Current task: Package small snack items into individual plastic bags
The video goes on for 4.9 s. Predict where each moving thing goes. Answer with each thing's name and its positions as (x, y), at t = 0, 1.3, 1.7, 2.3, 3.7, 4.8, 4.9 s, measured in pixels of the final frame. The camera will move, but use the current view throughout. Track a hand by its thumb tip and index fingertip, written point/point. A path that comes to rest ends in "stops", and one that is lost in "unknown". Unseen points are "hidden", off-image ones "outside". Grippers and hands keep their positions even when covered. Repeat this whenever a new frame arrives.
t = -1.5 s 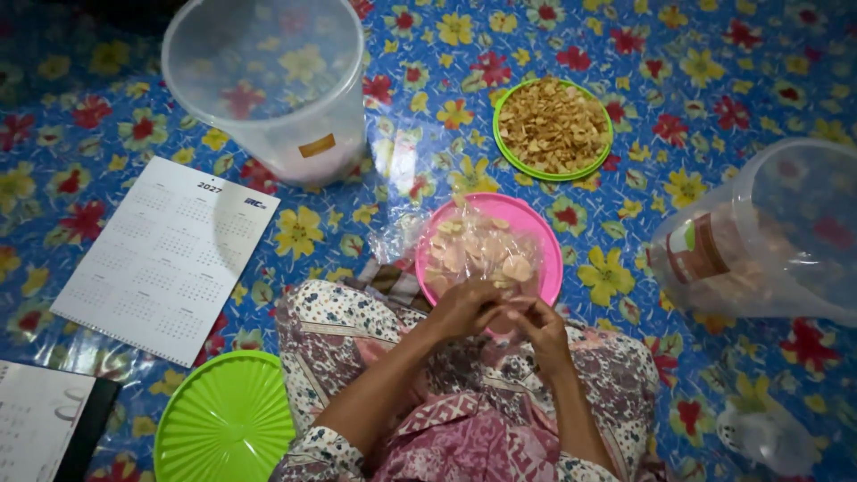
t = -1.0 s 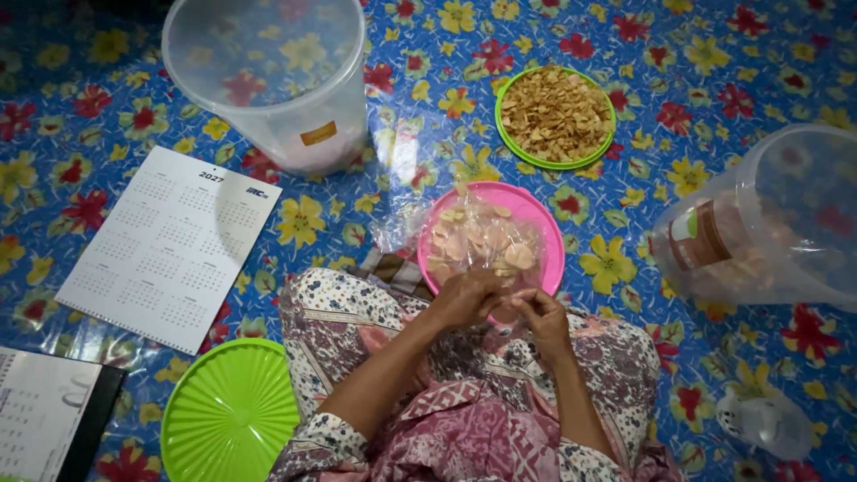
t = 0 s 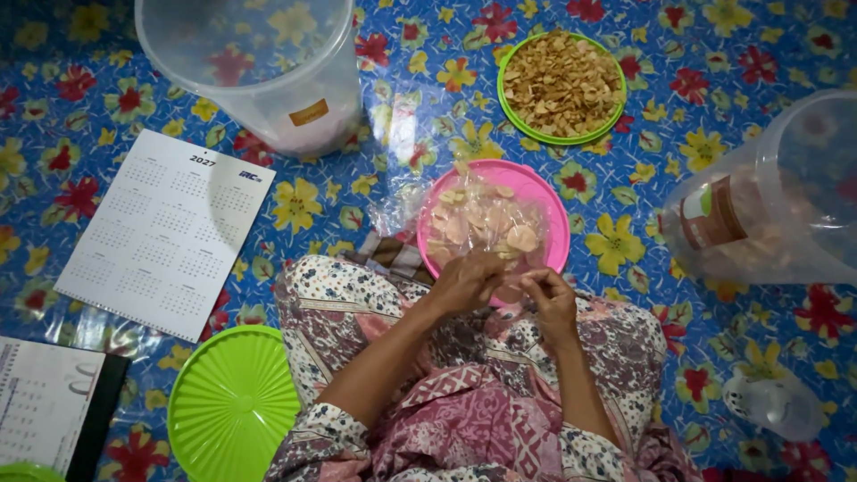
right hand: (518, 279)/(519, 276) (527, 272)/(526, 275) (533, 270)/(529, 274) (511, 282)/(513, 278) (503, 284)/(501, 289) (524, 275)/(525, 278) (529, 277)/(530, 279)

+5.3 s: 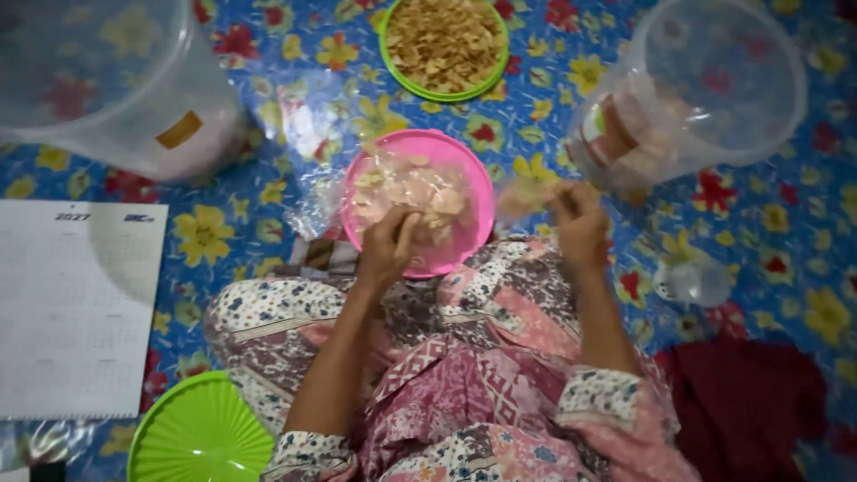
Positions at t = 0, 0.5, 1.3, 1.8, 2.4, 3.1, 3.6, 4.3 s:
small clear snack bag: (522, 199) (678, 123) hidden hidden hidden hidden hidden hidden
small clear snack bag: hidden hidden (408, 229) (394, 224) (437, 252) (438, 252) (441, 250) (448, 248)
left hand: (419, 218)/(425, 215) (374, 196)/(380, 191) (387, 219)/(388, 207) (353, 194)/(353, 189) (437, 251)/(434, 247) (435, 256)/(434, 254) (430, 247)/(428, 248) (418, 235)/(426, 232)
right hand: (546, 190)/(547, 193) (699, 125)/(694, 105) (426, 229)/(421, 204) (428, 229)/(423, 207) (450, 250)/(450, 243) (441, 256)/(442, 251) (451, 248)/(454, 247) (469, 243)/(472, 241)

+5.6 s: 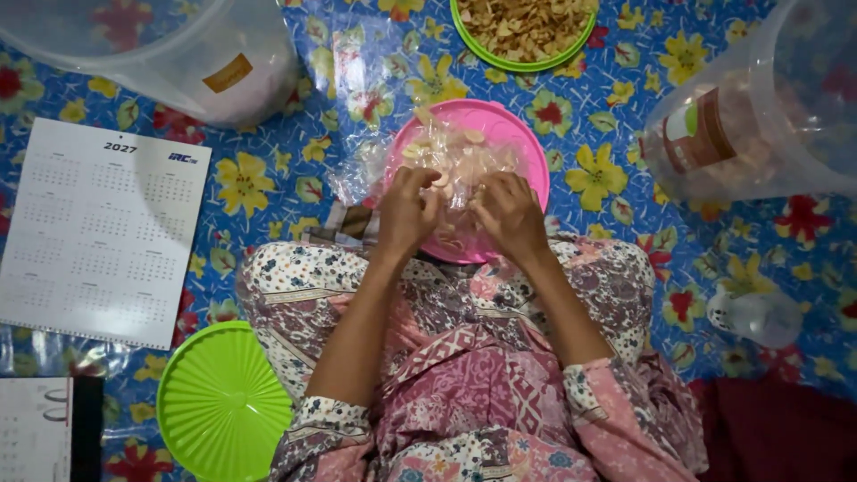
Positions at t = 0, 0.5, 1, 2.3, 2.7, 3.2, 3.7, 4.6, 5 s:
small clear snack bag: (459, 204) (465, 207) (518, 225) (481, 241) (479, 237) (482, 237) (729, 197) hidden hidden
left hand: (439, 193)/(439, 178) (445, 211)/(446, 189) (452, 193)/(451, 186) (468, 243)/(468, 244) (470, 232)/(469, 232) (469, 220)/(468, 229) (467, 212)/(464, 185) (415, 175)/(413, 159) (405, 177)/(402, 158)
right hand: (479, 209)/(481, 184) (487, 188)/(488, 183) (553, 206)/(551, 206) (490, 243)/(489, 242) (494, 242)/(496, 242) (499, 241)/(502, 240) (739, 196)/(747, 196) (559, 221)/(555, 214) (485, 228)/(479, 217)

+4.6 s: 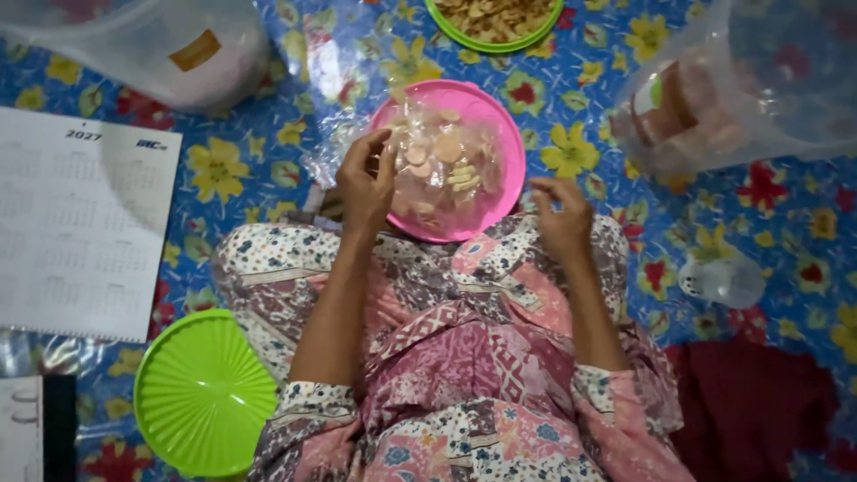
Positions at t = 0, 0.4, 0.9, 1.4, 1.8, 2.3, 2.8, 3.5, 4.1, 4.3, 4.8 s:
small clear snack bag: hidden (439, 205) (414, 196) (438, 206) (450, 216) (454, 217) (452, 221) (451, 218) (452, 221) (455, 219) (730, 136)
left hand: (394, 146)/(391, 129) (383, 152)/(380, 131) (388, 145)/(384, 128) (414, 163)/(415, 151) (446, 211)/(445, 194) (454, 223)/(453, 201) (454, 219)/(453, 217) (444, 212)/(447, 208) (445, 212)/(441, 212) (444, 200)/(444, 202) (438, 190)/(446, 175)
right hand: (536, 189)/(532, 182) (465, 201)/(459, 190) (412, 218)/(417, 204) (463, 205)/(464, 200) (488, 199)/(488, 198) (464, 210)/(465, 202) (451, 218)/(453, 213) (461, 216)/(465, 216) (464, 218)/(469, 218) (475, 218)/(477, 215) (756, 133)/(761, 127)

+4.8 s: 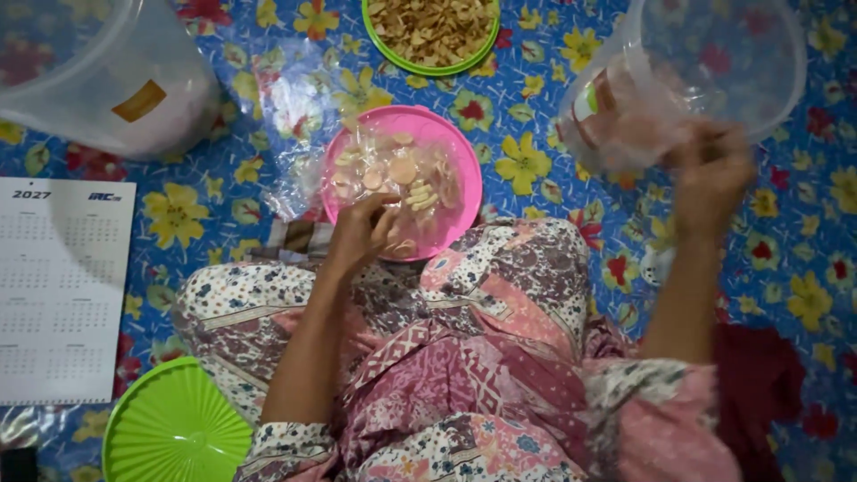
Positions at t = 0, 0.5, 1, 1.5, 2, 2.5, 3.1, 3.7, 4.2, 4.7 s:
small clear snack bag: (652, 138) (673, 102) hidden hidden hidden hidden hidden hidden hidden hidden
small clear snack bag: hidden hidden hidden hidden hidden (394, 206) (423, 240) stops
left hand: (395, 214)/(401, 199) (388, 211)/(396, 198) (332, 187)/(330, 172) (358, 204)/(348, 194) (360, 200)/(350, 187) (374, 207)/(375, 205) (417, 256)/(417, 252) (418, 251)/(416, 248) (411, 243)/(410, 246) (412, 243)/(406, 243)
right hand: (674, 133)/(677, 127) (701, 78)/(708, 45) (455, 223)/(449, 212) (444, 234)/(435, 225) (445, 238)/(437, 231) (442, 236)/(440, 222) (427, 248)/(428, 241) (435, 240)/(438, 241) (440, 236)/(444, 236) (436, 240)/(436, 238)

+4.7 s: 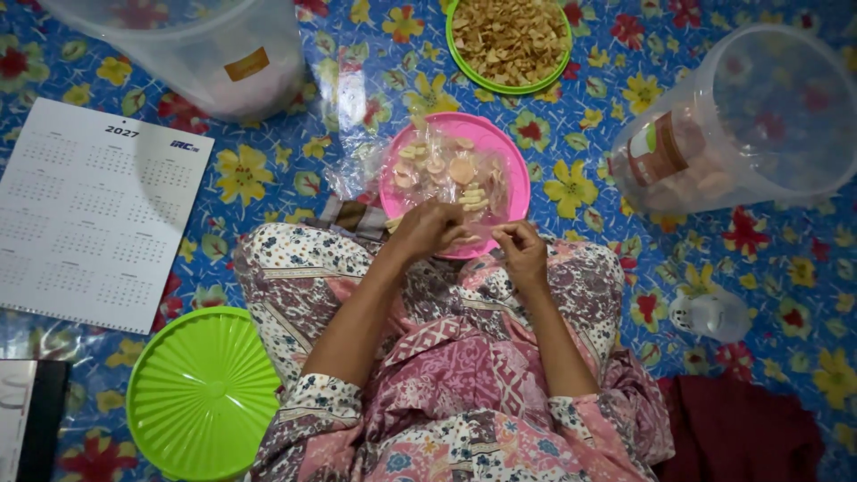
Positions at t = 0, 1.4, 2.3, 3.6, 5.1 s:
small clear snack bag: (474, 236) (749, 142) hidden hidden hidden
small clear snack bag: hidden hidden (446, 192) (465, 227) (698, 157)
left hand: (460, 236)/(454, 235) (456, 203)/(447, 215) (423, 169)/(423, 166) (465, 213)/(464, 210) (455, 188)/(462, 184)
right hand: (489, 234)/(489, 233) (772, 143)/(779, 116) (490, 189)/(497, 171) (474, 225)/(480, 208) (722, 145)/(723, 135)

